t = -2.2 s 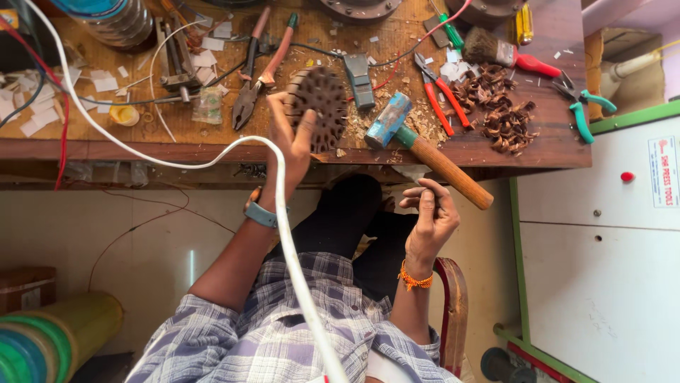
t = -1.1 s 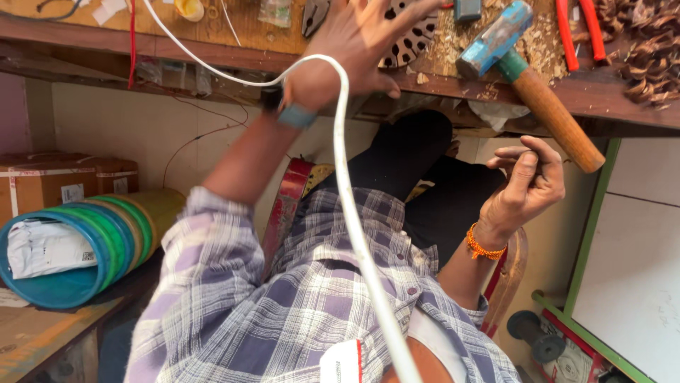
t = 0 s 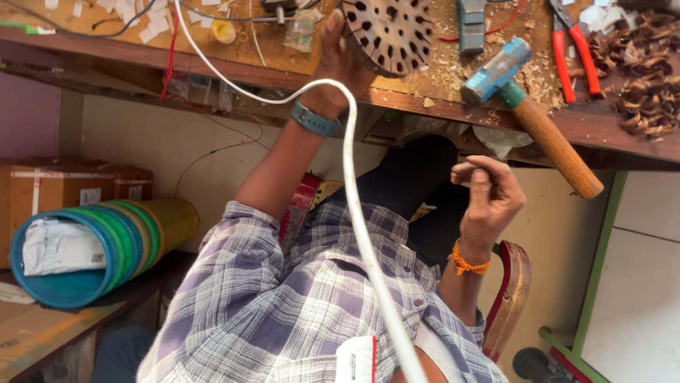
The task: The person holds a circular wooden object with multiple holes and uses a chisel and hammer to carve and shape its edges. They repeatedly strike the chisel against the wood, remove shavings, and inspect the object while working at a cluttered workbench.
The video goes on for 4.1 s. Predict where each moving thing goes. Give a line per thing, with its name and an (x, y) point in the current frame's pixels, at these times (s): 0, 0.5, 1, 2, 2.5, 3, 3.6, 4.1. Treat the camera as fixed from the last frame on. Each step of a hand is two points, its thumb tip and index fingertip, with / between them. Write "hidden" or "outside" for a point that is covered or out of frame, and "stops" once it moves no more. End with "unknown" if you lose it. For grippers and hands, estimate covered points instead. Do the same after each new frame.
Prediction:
round perforated slotted disc: (388, 32) (417, 77) (440, 77) (429, 55) hidden hidden (331, 163) (386, 141)
thin metal chisel: (467, 181) hidden hidden hidden (485, 181) (481, 189) (453, 173) (479, 198)
left hand: (337, 24)/(382, 5) (378, 94)/(411, 38) (426, 96)/(428, 50) (421, 58)/(425, 22) unknown
right hand: (479, 165)/(473, 157) (416, 116)/(439, 86) (454, 87)/(462, 69) (510, 67)/(503, 55) (504, 172)/(496, 165) (497, 180)/(488, 174) (466, 162)/(459, 158) (495, 190)/(488, 183)

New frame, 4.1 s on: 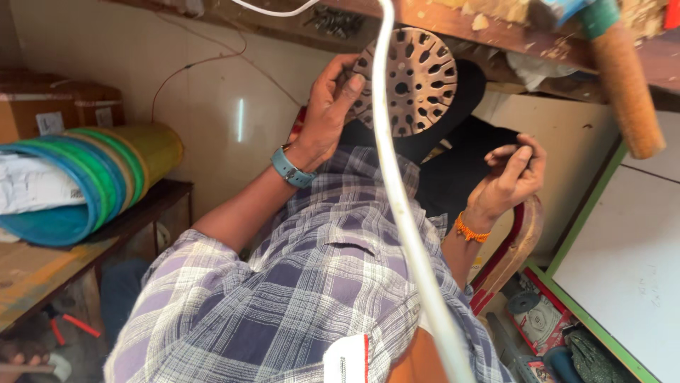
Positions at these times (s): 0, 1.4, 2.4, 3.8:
round perforated slotted disc: (405, 82) (422, 62) outside (467, 13)
blue-headed hammer with wooden handle: (616, 59) (616, 59) (590, 55) (589, 38)
left hand: (361, 81)/(368, 65) (358, 55)/(372, 32) outside (422, 42)/outside
right hand: (526, 148)/(518, 138) outside (581, 72)/(625, 45) (586, 43)/(618, 15)

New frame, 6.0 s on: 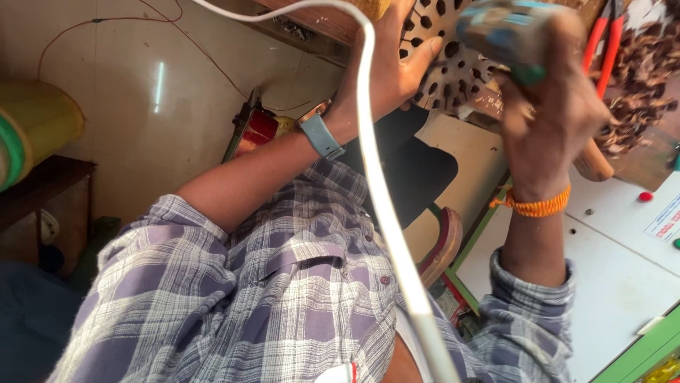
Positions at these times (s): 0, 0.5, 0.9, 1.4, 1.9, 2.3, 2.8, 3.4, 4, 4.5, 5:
round perforated slotted disc: (446, 55) (453, 51) (453, 50) (445, 40) (468, 54) (458, 38) (457, 52) (459, 50) (454, 50) (456, 45) (450, 43)
blue-headed hammer with wooden handle: (534, 80) (573, 72) (573, 73) (598, 105) (566, 123) (561, 132) (556, 135) (607, 91) (560, 79) (580, 70) (568, 59)
left hand: (436, 47)/outside (440, 42)/(425, 0) (434, 43)/(418, 14) (419, 58)/(388, 7) (452, 44)/outside (433, 44)/outside (446, 59)/outside (449, 44)/(435, 0) (443, 41)/(422, 12) (448, 35)/(427, 0) (439, 41)/outside
right hand: (519, 79)/(585, 32) (529, 78)/(595, 26) (531, 75)/(617, 24) (569, 112)/outside (534, 121)/(651, 125) (547, 128)/(651, 121) (530, 138)/(643, 122) (561, 89)/outside (536, 70)/(590, 28) (546, 68)/(601, 8) (545, 60)/(584, 1)

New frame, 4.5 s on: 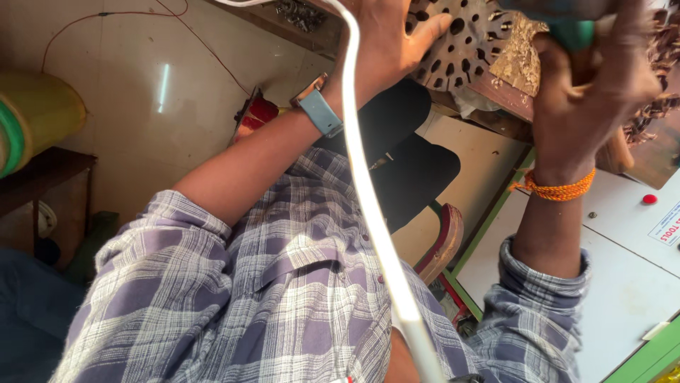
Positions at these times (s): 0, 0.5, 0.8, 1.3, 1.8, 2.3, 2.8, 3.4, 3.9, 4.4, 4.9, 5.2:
round perforated slotted disc: (455, 32) (449, 29) (450, 31) (454, 24) (455, 25) (451, 27) (454, 8) (453, 6) (452, 12) (458, 9) (456, 15) (454, 17)
blue-headed hammer with wooden handle: (579, 53) (610, 18) (568, 31) outside (607, 29) (620, 114) (624, 109) outside outside outside outside outside
left hand: (446, 21)/outside (438, 28)/outside (443, 25)/outside (443, 23)/outside (442, 22)/outside (424, 8)/outside (433, 21)/outside (441, 21)/outside (443, 18)/outside (443, 19)/outside (441, 18)/outside (437, 22)/outside
right hand: (545, 53)/outside (544, 45)/outside (538, 58)/(576, 5) (536, 50)/outside (569, 59)/outside (660, 110)/outside (615, 109)/outside (544, 51)/outside (551, 43)/outside (570, 40)/outside (547, 48)/outside (550, 33)/outside

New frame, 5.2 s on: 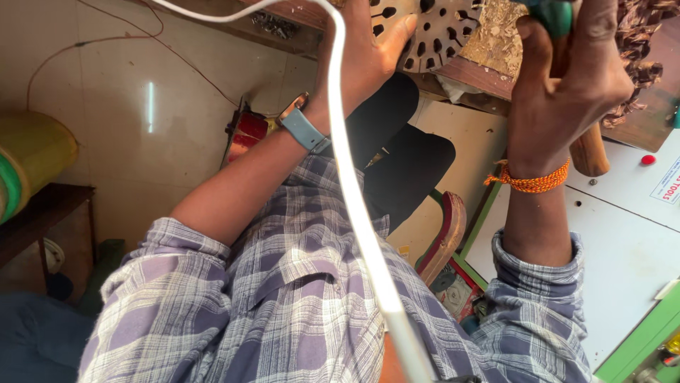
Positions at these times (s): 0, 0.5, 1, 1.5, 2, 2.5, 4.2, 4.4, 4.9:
round perforated slotted disc: (425, 19) (424, 14) (417, 16) (456, 117) (429, 137) (418, 133) (428, 148) (422, 155) (430, 166)
blue-headed hammer with wooden handle: (560, 43) (578, 31) (617, 138) (617, 138) (617, 138) (617, 138) hidden outside outside
left hand: (408, 26)/outside (410, 22)/outside (397, 30)/outside (425, 134)/(432, 66) (430, 149)/(435, 115) (424, 122)/(420, 105) (422, 155)/(419, 125) (411, 162)/(418, 137) (424, 171)/(434, 148)
right hand: (521, 31)/outside (569, 25)/outside outside (495, 134)/(491, 104) (441, 153)/(443, 134) (458, 145)/(439, 121) unknown

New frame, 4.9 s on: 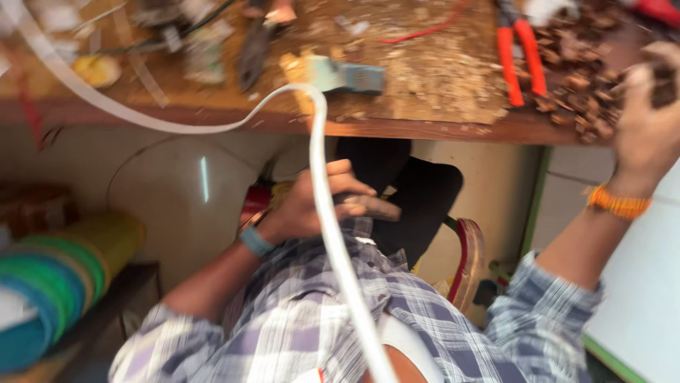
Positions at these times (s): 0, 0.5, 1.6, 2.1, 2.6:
round perforated slotted disc: (367, 206) (329, 212) (456, 72) (424, 59) (429, 27)
blue-headed hammer with wooden handle: (664, 83) hidden outside stops
grey-blue metal block: (345, 76) (350, 64) outside stops
left hand: (362, 212)/(368, 191) (330, 218)/(333, 195) (424, 154)/(452, 28) (411, 132)/(469, 13) (413, 99)/(453, 10)
right hand: (603, 85)/(614, 63) (347, 87)/(333, 38) (476, 104)/(469, 89) (454, 92)/(440, 69) (545, 55)/(529, 49)

